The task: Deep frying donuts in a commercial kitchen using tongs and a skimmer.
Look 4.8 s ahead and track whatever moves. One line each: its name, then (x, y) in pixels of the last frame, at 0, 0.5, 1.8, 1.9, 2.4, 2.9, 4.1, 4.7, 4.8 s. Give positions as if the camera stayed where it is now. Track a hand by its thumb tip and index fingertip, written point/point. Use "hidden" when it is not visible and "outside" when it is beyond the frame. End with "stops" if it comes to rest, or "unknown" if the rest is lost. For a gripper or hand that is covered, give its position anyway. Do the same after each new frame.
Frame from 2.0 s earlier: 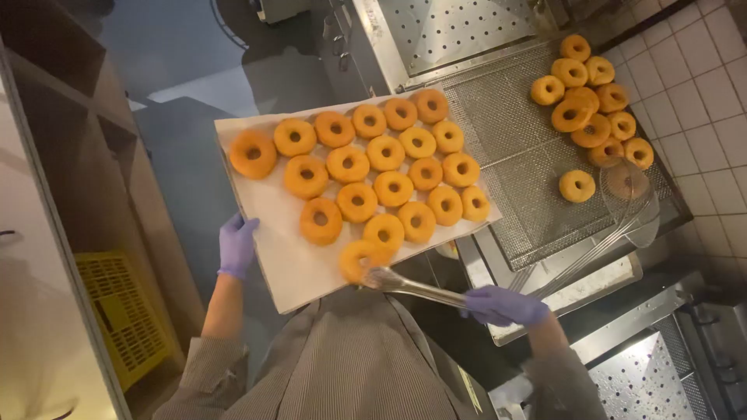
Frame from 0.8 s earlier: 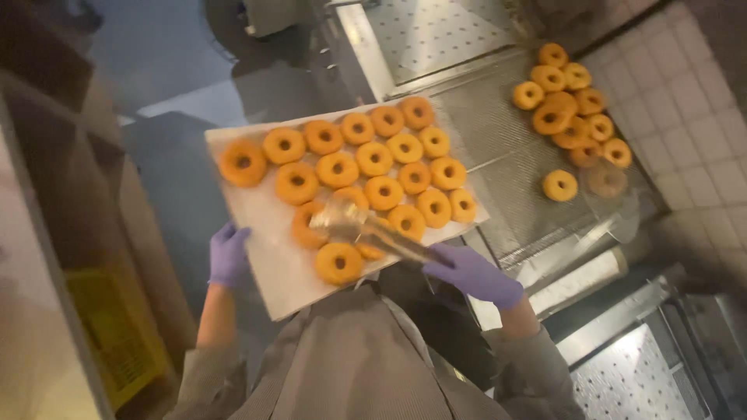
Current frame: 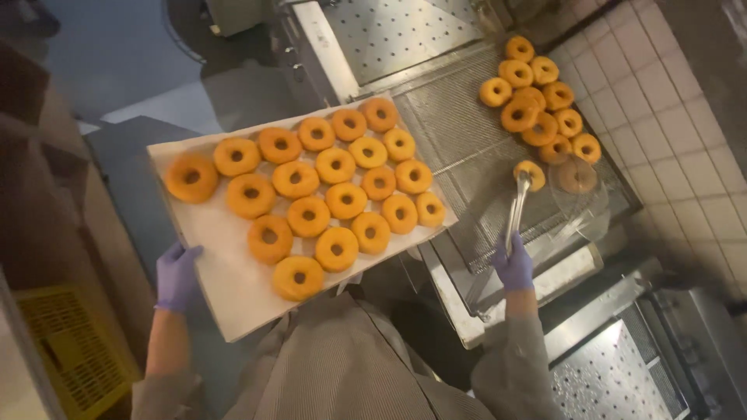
paper-lined baking tray: (301, 212) (319, 204) (308, 225) (304, 227) (317, 212) (317, 208) (295, 221) stops
metal tongs: (516, 212) (304, 250) (491, 138) (493, 134) (407, 195) (287, 285) (493, 176) (500, 171) (501, 169)
pale golden ring donut: (529, 176) (243, 212) (208, 230) stops
fried ring donut: (495, 91) (495, 91) (489, 104) (489, 107) (360, 153) (219, 268) (239, 275) stops
fried ring donut: (539, 129) (539, 129) (539, 129) (539, 129) (539, 129) (539, 129) (539, 129) (520, 132) (517, 137)
left hand: (198, 248)/(202, 240) (216, 253)/(217, 231) (193, 268)/(201, 257) (188, 272)/(196, 259) (203, 261)/(213, 253) (212, 253)/(222, 243) (185, 268)/(194, 263) (182, 265)/(193, 265) (179, 268)/(187, 271)
right hand: (516, 232)/(503, 235) (350, 264)/(358, 281) (494, 149)/(482, 162) (495, 142)/(489, 155) (446, 224)/(436, 234) (333, 305)/(335, 319) (492, 197)/(481, 208) (499, 184)/(484, 196) (502, 178)/(488, 189)

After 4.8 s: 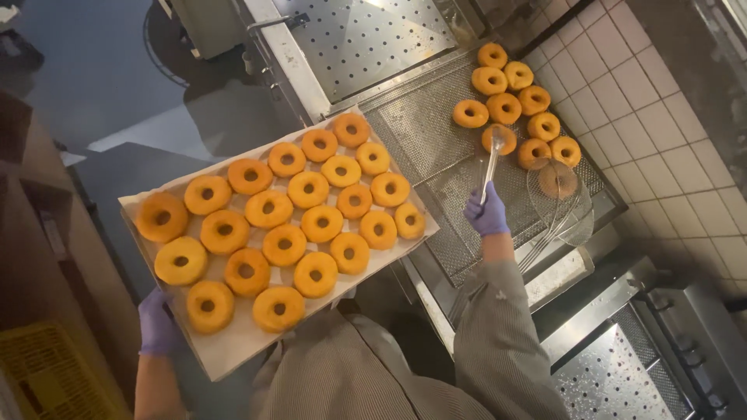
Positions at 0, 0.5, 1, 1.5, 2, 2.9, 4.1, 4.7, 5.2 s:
paper-lined baking tray: (280, 236) (296, 224) (312, 223) (306, 224) (310, 226) (307, 205) outside outside outside
metal tongs: (489, 171) (433, 222) (318, 356) (324, 346) (361, 330) (487, 262) hidden hidden hidden
fried ring donut: (498, 140) (399, 165) (253, 336) (254, 341) (299, 313) (488, 161) hidden hidden hidden
left hand: (169, 291)/(177, 294) (189, 282)/(192, 290) (213, 275)/(222, 265) (209, 279)/(217, 272) (211, 279)/(219, 275) (219, 253)/(222, 249) outside outside outside
right hand: (490, 180)/(477, 192) (461, 254)/(453, 268) (367, 376)/(374, 392) (369, 370)/(373, 388) (405, 363)/(406, 378) (463, 273)/(494, 272) (214, 7)/outside outside outside

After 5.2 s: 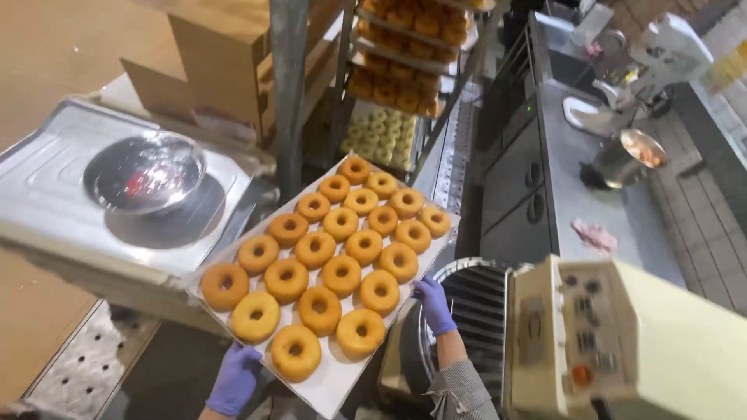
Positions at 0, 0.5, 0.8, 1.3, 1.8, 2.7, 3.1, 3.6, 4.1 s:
paper-lined baking tray: (324, 274) (353, 166) (361, 153) (369, 134) hidden hidden hidden hidden hidden
pink cloth: (594, 237) (594, 237) (594, 237) (594, 237) (594, 237) (554, 237) (548, 201) (548, 176) (568, 160)
left hand: (259, 348)/(263, 328) (317, 227)/(313, 219) (339, 203)/(334, 199) (366, 163)/(366, 162) (391, 134)/(391, 138) (524, 164)/(529, 173) (565, 172)/(564, 183) (551, 164)/(552, 175) (567, 166)/(567, 173)
right hand: (416, 277)/(411, 272) (419, 165)/(415, 165) (420, 150)/(416, 151) (442, 129)/(434, 134) (506, 145)/(500, 150) (570, 209)/(570, 211) (563, 177)/(562, 179) (566, 155)/(569, 156) (579, 148)/(583, 152)

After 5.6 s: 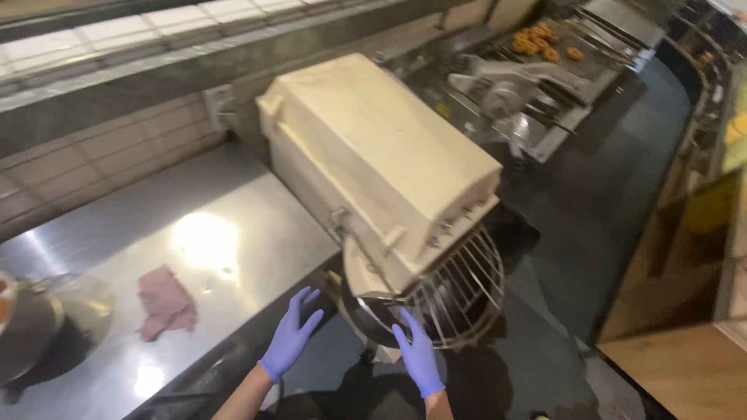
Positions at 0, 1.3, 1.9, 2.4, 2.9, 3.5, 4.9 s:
wire mesh skimmer: hidden hidden hidden hidden (625, 10) (625, 10) outside
left hand: (319, 313)/(309, 289) (600, 250)/(595, 236) (593, 184)/(580, 171) (610, 144)/(602, 142) (625, 124)/(620, 118) (613, 74)/(593, 70) (646, 58)/(635, 56)
right hand: (394, 328)/(403, 311) (647, 288)/(648, 274) (651, 230)/(645, 222) (674, 197)/(663, 196) (666, 155)/(655, 153) (660, 99)/(655, 95) (637, 7)/(637, 13)

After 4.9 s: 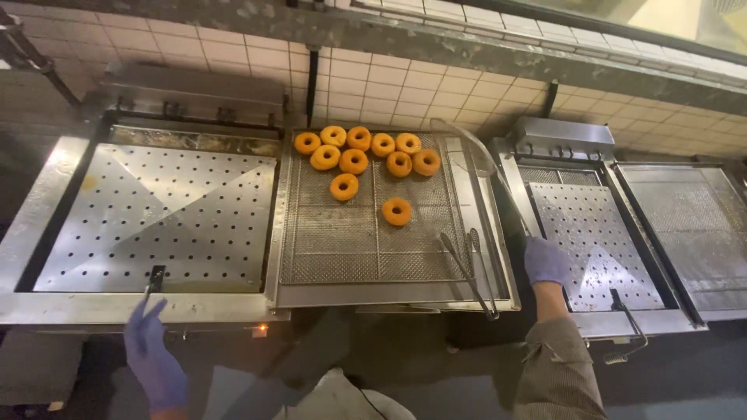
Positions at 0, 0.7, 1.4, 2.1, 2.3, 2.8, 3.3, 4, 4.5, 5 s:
wire mesh skimmer: (484, 169) (449, 156) (453, 170) (417, 164) stops
left hand: (152, 321)/(146, 300) (171, 369)/(159, 355) (183, 358)/(181, 341) (162, 396)/(157, 383) outside outside outside outside outside outside
right hand: (529, 237)/(534, 248) (494, 223)/(495, 231) (481, 236)/(486, 246) (455, 237)/(469, 227) (309, 284)/(309, 274) (181, 350)/(170, 340) (181, 340)/(194, 334) unknown

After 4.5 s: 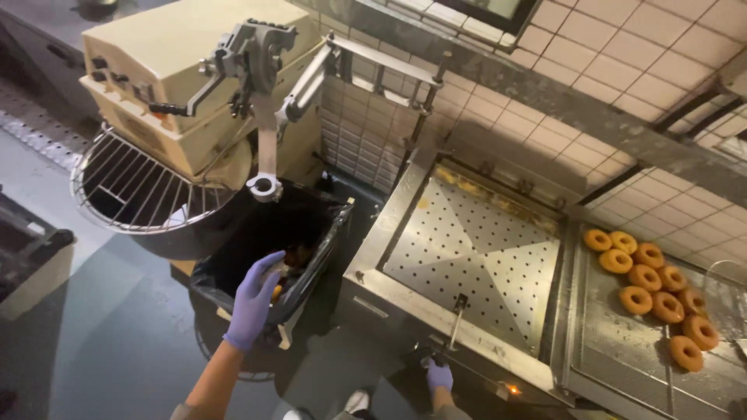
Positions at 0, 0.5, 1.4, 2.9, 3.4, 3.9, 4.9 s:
metal donut dispenser swing arm with crank: (257, 72) (257, 72) (257, 72) (256, 74) (265, 104) (262, 100) (235, 79)
left hand: (277, 274)/(280, 255) (321, 244)/(323, 229) (190, 134)/(174, 114) (214, 124)/(207, 129) (222, 136)/(212, 136) (209, 106)/(203, 88) (178, 82)/(196, 72)
right hand: (428, 356)/(438, 362) (416, 359)/(422, 367) (415, 377)/(430, 371) unknown

